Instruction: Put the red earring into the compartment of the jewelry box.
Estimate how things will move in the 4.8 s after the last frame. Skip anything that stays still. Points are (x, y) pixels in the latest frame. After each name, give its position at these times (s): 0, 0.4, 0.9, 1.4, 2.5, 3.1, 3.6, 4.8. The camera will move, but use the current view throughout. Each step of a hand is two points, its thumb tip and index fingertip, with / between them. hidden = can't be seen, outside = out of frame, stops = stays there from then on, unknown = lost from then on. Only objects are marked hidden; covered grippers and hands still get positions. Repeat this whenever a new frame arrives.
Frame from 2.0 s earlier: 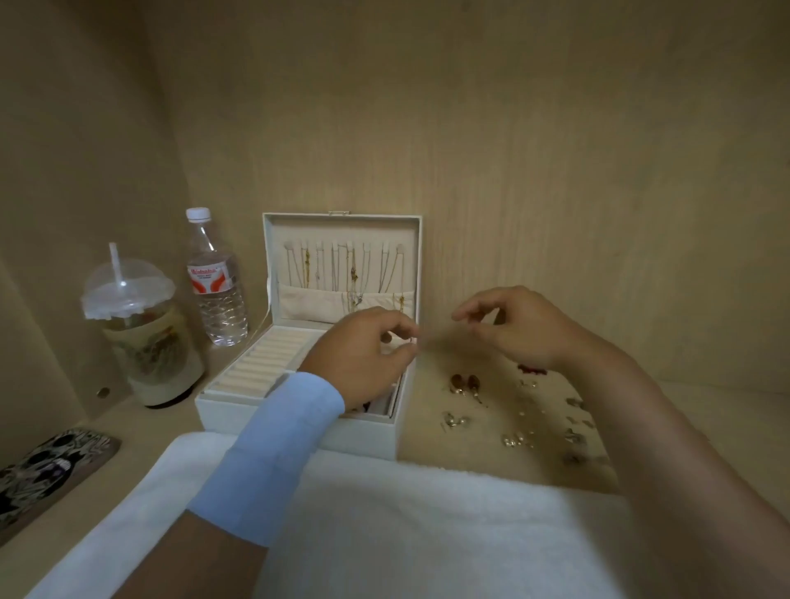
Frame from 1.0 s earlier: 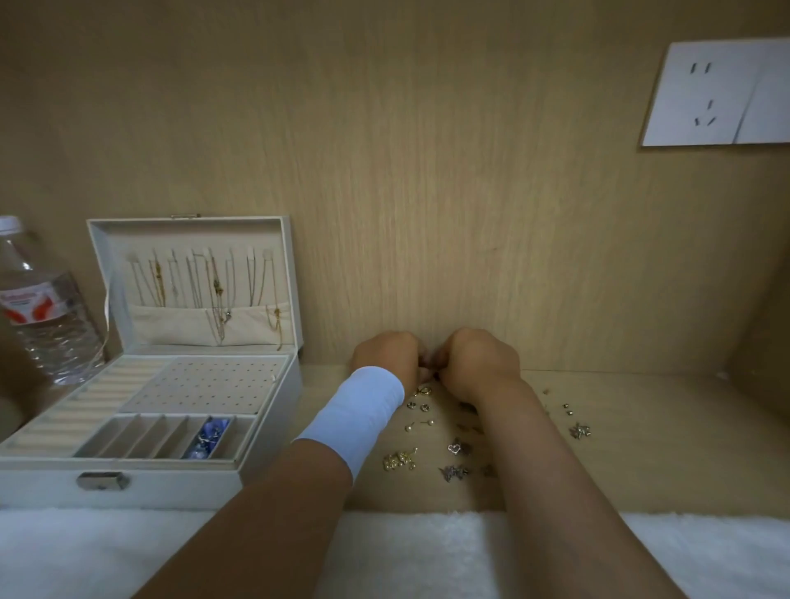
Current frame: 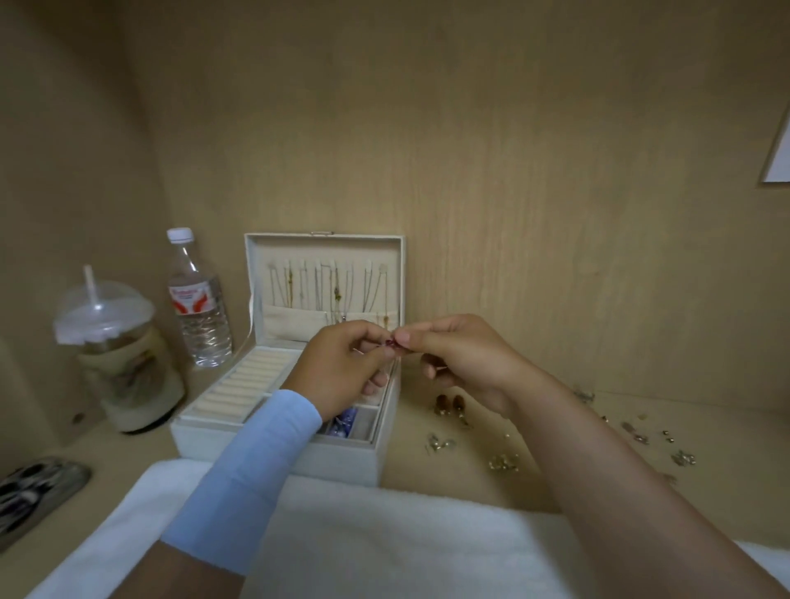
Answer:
red earring with pearl: (395, 342) (350, 363) (299, 341) (282, 335) (301, 356) stops
red earring with pearl: (386, 345) hidden hidden hidden (274, 329) (283, 318) (283, 322) (304, 360)
left hand: (390, 351)/(395, 349) (324, 358)/(337, 347) (298, 346)/(303, 347) (280, 344)/(285, 344) (267, 319)/(274, 321) (279, 323)/(282, 320) (275, 319)/(287, 326) (290, 363)/(307, 346)
right hand: (395, 338)/(391, 338) (353, 364)/(348, 360) (302, 342)/(302, 336) (278, 335)/(284, 335) (303, 331)/(293, 330) (285, 327)/(284, 320) (288, 324)/(282, 316) (311, 363)/(301, 356)

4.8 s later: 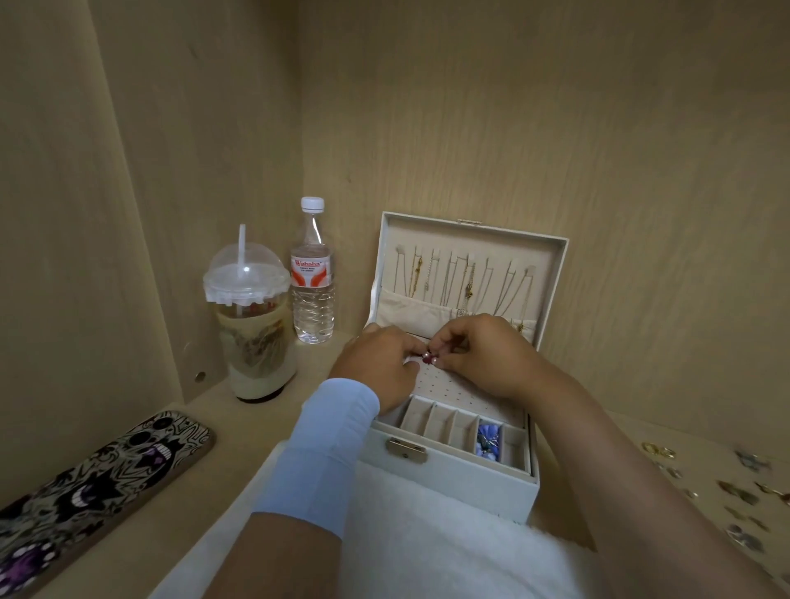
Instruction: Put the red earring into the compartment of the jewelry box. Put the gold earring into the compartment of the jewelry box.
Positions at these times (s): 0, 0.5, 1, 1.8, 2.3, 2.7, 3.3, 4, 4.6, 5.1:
amber drop earring: hidden hidden hidden (596, 440) (608, 430) (567, 375) (465, 405) (460, 440) stops
amber drop earring: hidden hidden hidden hidden (587, 418) (520, 370) (461, 356) (460, 363) (471, 404) (466, 427)
left hand: (415, 359)/(432, 343) (416, 358)/(431, 342) (416, 359)/(429, 335) (580, 414)/(572, 421) (590, 415)/(588, 407) (517, 375)/(532, 364) (457, 361)/(470, 348) (458, 365)/(468, 353) (467, 409)/(480, 398) (458, 400)/(470, 397)
right hand: (436, 362)/(428, 353) (425, 360)/(431, 358) (439, 348)/(436, 338) (597, 415)/(591, 420) (605, 423)/(596, 410) (572, 373)/(565, 358) (473, 400)/(461, 384) (462, 434)/(452, 434) (482, 410)/(472, 409) (482, 412)/(467, 413)

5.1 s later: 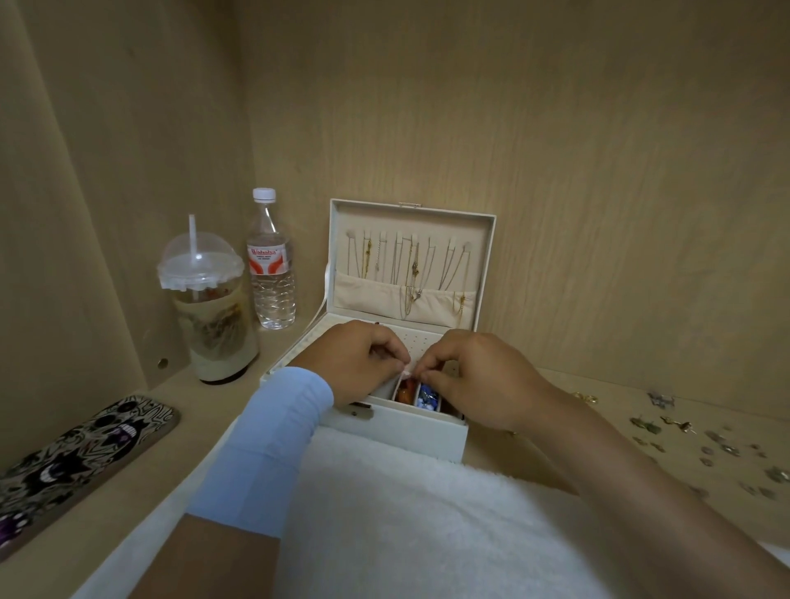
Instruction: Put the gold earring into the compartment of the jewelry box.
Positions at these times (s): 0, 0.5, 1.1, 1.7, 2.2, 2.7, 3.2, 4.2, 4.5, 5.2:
silver earring: (521, 430) (521, 430) (519, 431) (530, 404) (518, 372) (452, 398) (534, 436) stops
silver earring: (514, 428) (514, 428) (512, 431) (514, 433) (494, 350) (475, 355) (456, 360) hidden hidden hidden
white jewelry box: (390, 332) (390, 332) (390, 332) (390, 332) (390, 332) (390, 332) (390, 332) (390, 332) (412, 337) (449, 347)
left hand: (401, 363)/(412, 360) (427, 356)/(437, 352) (525, 415)/(519, 409) (518, 420)/(517, 422) (485, 358)/(500, 351) (440, 360)/(453, 342) (457, 353)/(458, 342) (448, 374)/(456, 352) (483, 393)/(492, 365) (539, 402)/(544, 372)
right hand: (422, 371)/(410, 374) (486, 341)/(473, 344) (531, 435)/(522, 422) (543, 402)/(534, 402) (520, 364)/(522, 369) (459, 385)/(448, 381) (456, 377)/(455, 367) (469, 434)/(452, 403) (495, 452)/(483, 415) (579, 425)/(561, 401)

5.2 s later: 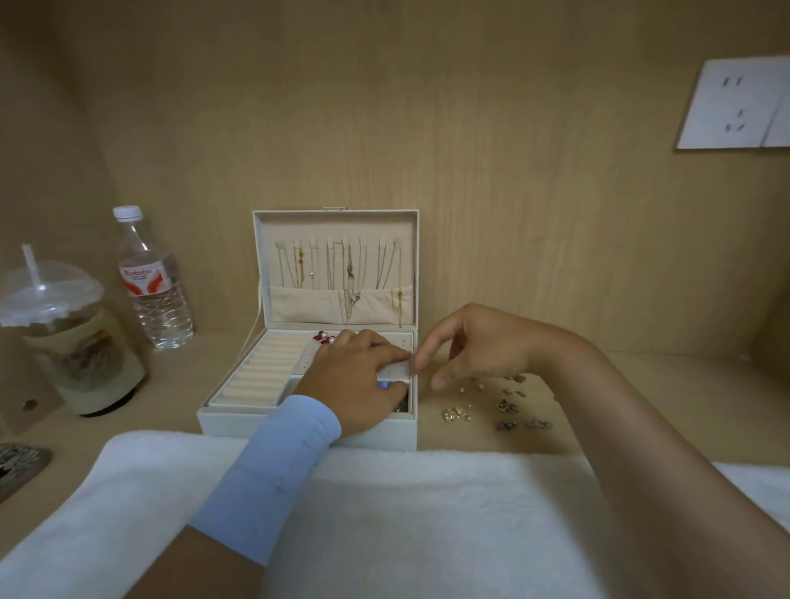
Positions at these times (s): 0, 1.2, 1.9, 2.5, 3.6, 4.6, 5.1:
ornate gold earring: (464, 414) (457, 355) (374, 294) (341, 297) (338, 335) stops
ornate gold earring: (449, 415) (436, 334) (366, 293) hidden hidden (352, 319) (347, 333)
left hand: (406, 374)/(413, 346) (439, 341)/(442, 330) (366, 297)/(374, 295) (326, 299)/(329, 297) (325, 300)/(330, 297) (336, 313)/(344, 309) (339, 332)/(345, 328)
right hand: (433, 388)/(418, 370) (466, 346)/(451, 346) (375, 294)/(360, 283) (339, 293)/(334, 281) (340, 337)/(332, 323) (353, 319)/(348, 311) (347, 330)/(344, 330)

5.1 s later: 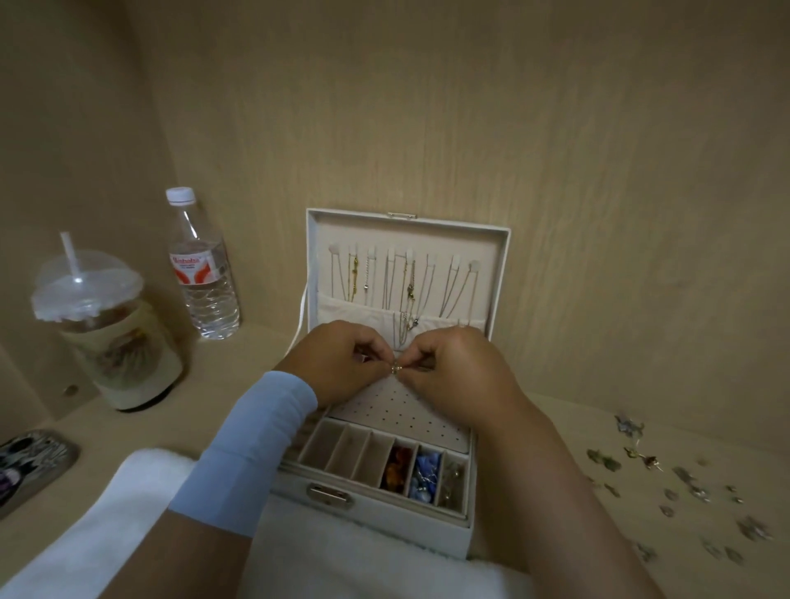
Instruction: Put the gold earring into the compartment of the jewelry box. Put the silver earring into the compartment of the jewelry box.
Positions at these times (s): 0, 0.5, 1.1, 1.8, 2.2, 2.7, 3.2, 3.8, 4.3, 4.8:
gold hoop earring: hidden hidden hidden hidden (540, 424) (538, 403) (462, 393) (366, 458) (369, 470) (369, 470)
gold hoop earring: hidden hidden hidden hidden (529, 420) (536, 399) (435, 400) (370, 415) (376, 428) (373, 461)
left hand: (388, 365)/(395, 361) (390, 362)/(397, 361) (391, 359)/(398, 360) (527, 390)/(538, 392) (522, 411)/(535, 407) (532, 393)/(539, 396) (436, 403)/(445, 399) (364, 416)/(367, 407) (364, 412)/(371, 411) (368, 417)/(377, 410)
right hand: (397, 367)/(394, 365) (394, 375)/(390, 375) (396, 369)/(394, 369) (552, 412)/(546, 413) (548, 430)/(545, 416) (552, 413)/(549, 420) (460, 407)/(458, 397) (362, 457)/(359, 456) (377, 431)/(372, 422) (408, 412)/(397, 410)

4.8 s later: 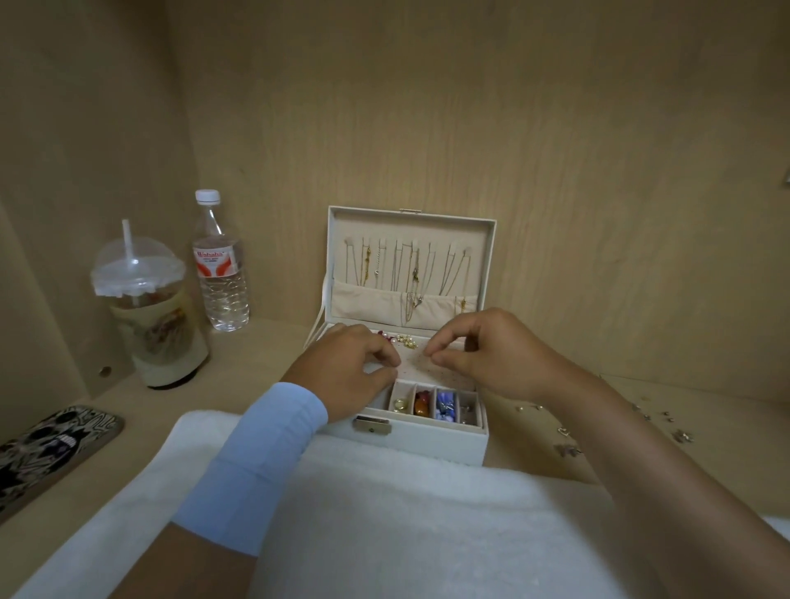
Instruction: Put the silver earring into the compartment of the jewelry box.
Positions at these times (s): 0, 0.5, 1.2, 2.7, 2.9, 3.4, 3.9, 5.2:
small stud earring: (530, 394) (530, 394) (533, 386) (398, 293) (395, 292) (386, 294) (373, 337) hidden
small stud earring: (516, 391) (516, 391) hidden hidden hidden hidden hidden (385, 304)
left hand: (396, 366)/(402, 362) (519, 370)/(523, 370) (517, 382)/(515, 388) (394, 293)/(400, 294) (388, 290)/(393, 294) (381, 295)/(387, 303) (364, 297)/(363, 294) (382, 304)/(384, 312)
right hand: (432, 356)/(423, 354) (544, 389)/(540, 389) (540, 384)/(544, 386) (399, 298)/(394, 292) (395, 297)/(394, 281) (384, 302)/(380, 290) (372, 336)/(368, 332) (386, 303)/(386, 295)

